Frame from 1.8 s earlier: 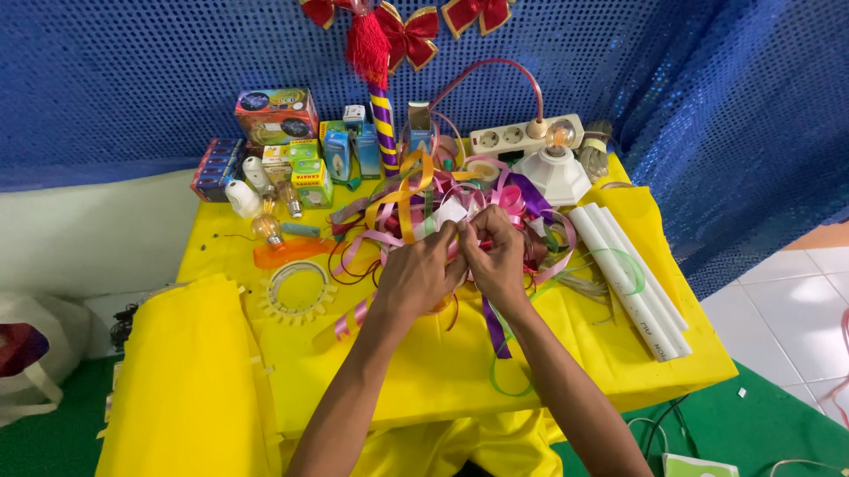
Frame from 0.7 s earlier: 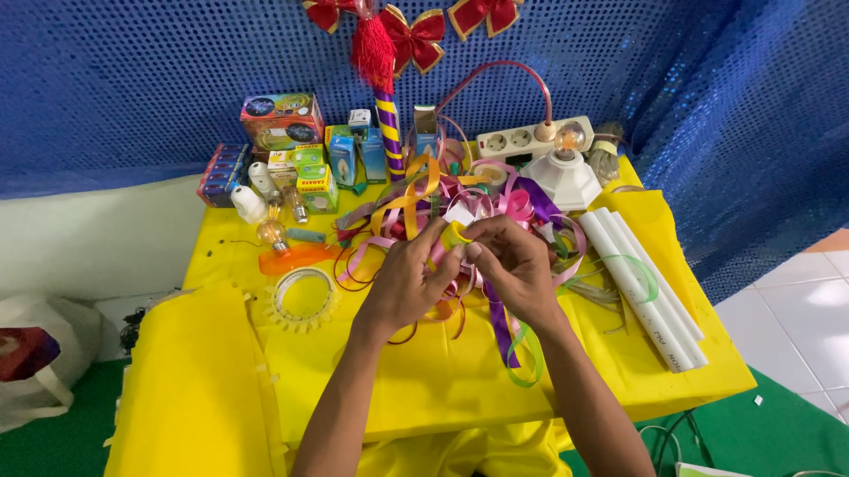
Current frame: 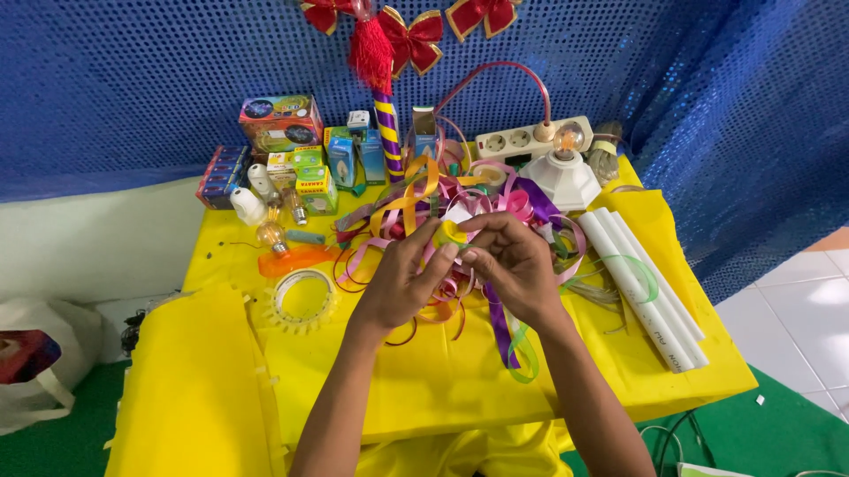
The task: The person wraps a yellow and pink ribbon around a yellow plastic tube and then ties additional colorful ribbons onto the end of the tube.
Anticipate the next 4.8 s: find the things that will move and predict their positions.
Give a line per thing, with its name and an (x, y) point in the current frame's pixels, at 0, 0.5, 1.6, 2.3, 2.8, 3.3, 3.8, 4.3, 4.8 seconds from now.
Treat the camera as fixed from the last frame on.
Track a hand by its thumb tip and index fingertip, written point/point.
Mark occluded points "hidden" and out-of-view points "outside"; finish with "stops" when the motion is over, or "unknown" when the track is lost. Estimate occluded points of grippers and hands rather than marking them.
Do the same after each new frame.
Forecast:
yellow tube with pink ribbon stripes: (436, 248) (421, 293) (422, 254) (420, 251) (412, 249) (407, 279) (395, 286) stops
green ribbon: (520, 337) (513, 332) (514, 343) (515, 335) (482, 246) (458, 255) (436, 262) (433, 259) (429, 253)
left hand: (447, 246)/(453, 252) (438, 244)/(473, 249) (446, 241)/(430, 211) (443, 241)/(428, 209) (422, 246)/(415, 206) (392, 246)/(401, 207) (369, 250)/(397, 218) (357, 246)/(391, 219) (350, 245)/(389, 224)
right hand: (464, 252)/(461, 222) (456, 256)/(443, 224) (459, 232)/(460, 219) (457, 232)/(457, 233) (442, 229)/(443, 231) (419, 243)/(427, 241) (399, 257)/(399, 252) (402, 258)/(404, 255) (397, 250)/(400, 245)

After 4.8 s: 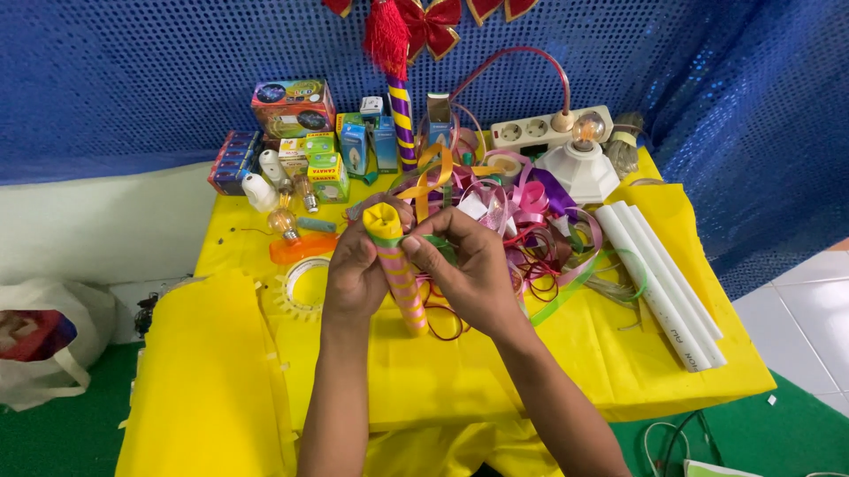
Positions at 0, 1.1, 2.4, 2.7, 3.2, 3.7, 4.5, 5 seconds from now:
yellow tube with pink ribbon stripes: (401, 278) (399, 282) (395, 291) (391, 291) stops
green ribbon: (438, 245) (432, 250) (427, 267) (428, 270) (426, 262) (412, 253) (425, 253) (428, 250)
left hand: (357, 235)/(397, 214) (380, 230)/(388, 201) (396, 244)/(368, 190) (390, 245)/(378, 207) (381, 252)/(375, 216) (374, 255)/(350, 198) (377, 256)/(357, 205) (375, 251)/(355, 202)
right hand: (405, 241)/(409, 236) (397, 251)/(408, 242) (388, 259)/(396, 255) (393, 265)/(395, 262) (393, 261)/(397, 253) (391, 256)/(394, 250) (405, 255)/(407, 251) (402, 251)/(402, 249)

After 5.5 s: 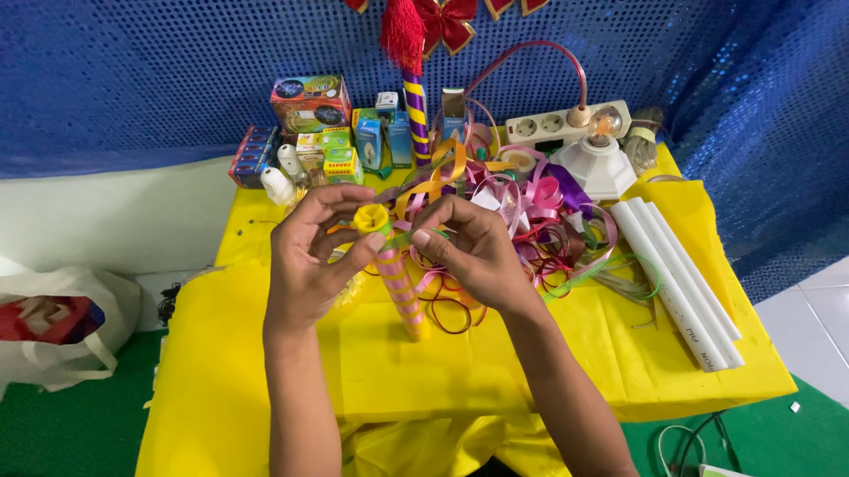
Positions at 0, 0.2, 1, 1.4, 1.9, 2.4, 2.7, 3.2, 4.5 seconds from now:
green ribbon: (435, 236) (435, 237) (434, 246) (440, 264) (442, 272) (437, 241) (432, 238) (416, 244) (407, 249)
left hand: (382, 239)/(366, 195) (383, 237)/(366, 195) (382, 241)/(363, 198) (382, 236)/(361, 196) (383, 236)/(364, 197) (388, 242)/(373, 200) (385, 243)/(375, 198) (367, 245)/(378, 205) (332, 242)/(365, 201)
right hand: (409, 236)/(412, 235) (412, 236)/(415, 236) (413, 247)/(413, 244) (404, 268)/(411, 263) (405, 272)/(414, 274) (415, 240)/(415, 239) (406, 238)/(408, 237) (390, 250)/(398, 244) (382, 251)/(393, 246)

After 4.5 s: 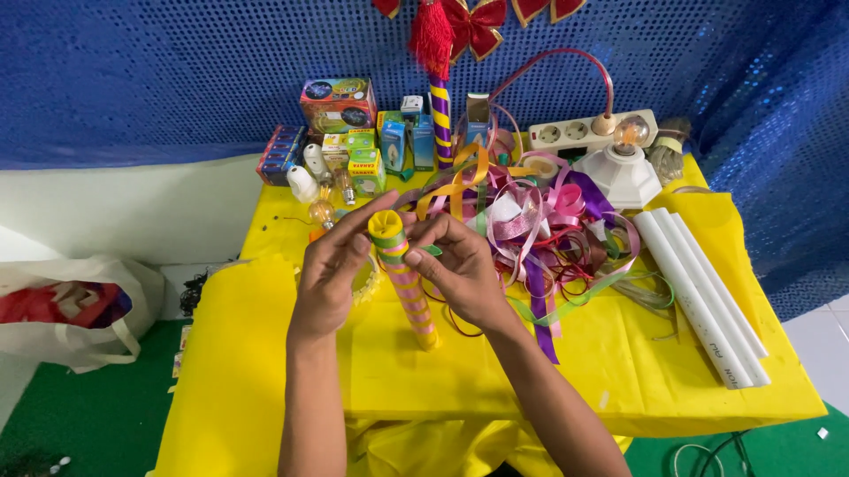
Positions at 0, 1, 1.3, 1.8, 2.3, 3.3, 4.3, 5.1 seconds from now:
yellow tube with pink ribbon stripes: (409, 288) (422, 284) (421, 284) (423, 289) (425, 286) (431, 284) stops
green ribbon: (432, 250) (449, 243) (449, 245) (452, 251) (454, 245) (441, 244) (441, 248) (449, 244)
left hand: (362, 239)/(395, 201) (385, 230)/(425, 201) (393, 228)/(432, 213) (400, 235)/(438, 235) (405, 229)/(440, 218) (408, 227)/(441, 197) (419, 237)/(431, 227) (434, 235)/(437, 242)
right hand: (408, 251)/(418, 247) (428, 241)/(436, 241) (425, 243)/(439, 241) (428, 256)/(446, 250) (432, 247)/(449, 243) (449, 245)/(449, 243) stops

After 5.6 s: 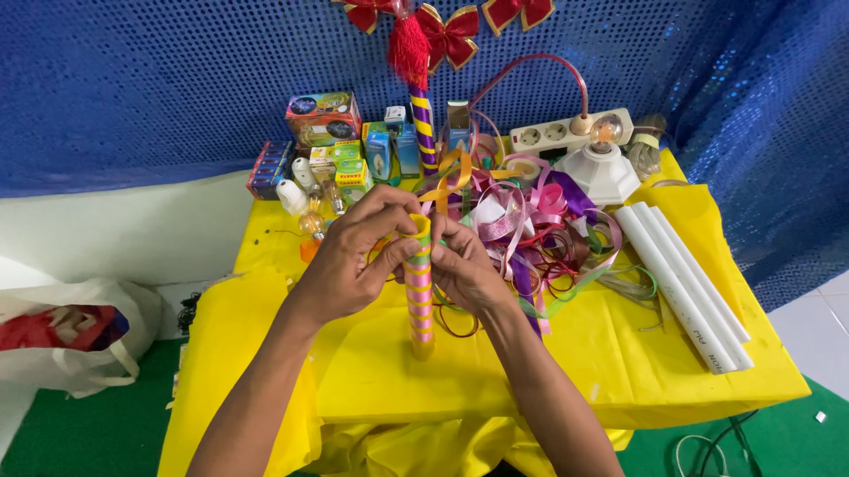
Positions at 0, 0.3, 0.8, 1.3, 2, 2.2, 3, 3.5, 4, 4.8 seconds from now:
yellow tube with pink ribbon stripes: (419, 290) (418, 291) (416, 292) (416, 291) (415, 296) (413, 296) (433, 286) (464, 325) (468, 339) (452, 335)
green ribbon: (436, 245) (438, 246) (433, 246) (434, 246) (428, 254) (413, 264) (468, 301) (480, 300) (479, 291) (465, 290)
left hand: (418, 236)/(418, 245) (417, 239)/(409, 247) (391, 239)/(413, 250) (405, 248)/(418, 243) (402, 245)/(411, 250) (397, 248)/(410, 254) (435, 292)/(422, 280) (429, 279)/(416, 294) (420, 296)/(407, 306) (413, 283)/(413, 246)
right hand: (430, 245)/(432, 245) (427, 250)/(431, 247) (426, 248)/(429, 248) (423, 248)/(428, 249) (431, 254)/(440, 254) (419, 253)/(420, 256) (436, 296)/(451, 293) (459, 301)/(462, 299) (450, 296)/(455, 299) (445, 293)/(450, 289)

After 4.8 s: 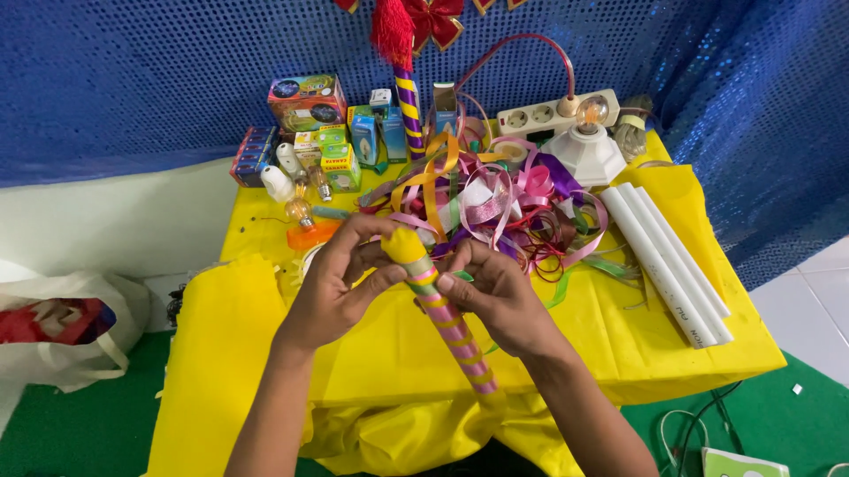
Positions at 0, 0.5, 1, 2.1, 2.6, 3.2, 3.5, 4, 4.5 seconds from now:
yellow tube with pink ribbon stripes: (448, 322) (451, 314) (448, 309) (433, 295) (440, 292) (446, 277) (440, 278) (436, 278) (429, 284)
green ribbon: (460, 277) (464, 281) (467, 285) (470, 300) (475, 296) (476, 298) (469, 302) (464, 303) (458, 302)
left hand: (407, 270)/(406, 232) (397, 261)/(393, 232) (393, 249)/(406, 255) (392, 269)/(412, 212) (401, 265)/(412, 221) (393, 254)/(416, 212) (414, 275)/(442, 238) (414, 275)/(437, 244) (409, 273)/(437, 260)
right hand: (440, 280)/(445, 276) (436, 284)/(444, 282) (435, 285)/(446, 285) (441, 298)/(454, 294) (447, 293)/(460, 292) (444, 289)/(459, 286) (437, 290)/(452, 293) (434, 287)/(446, 293) (428, 289)/(439, 291)

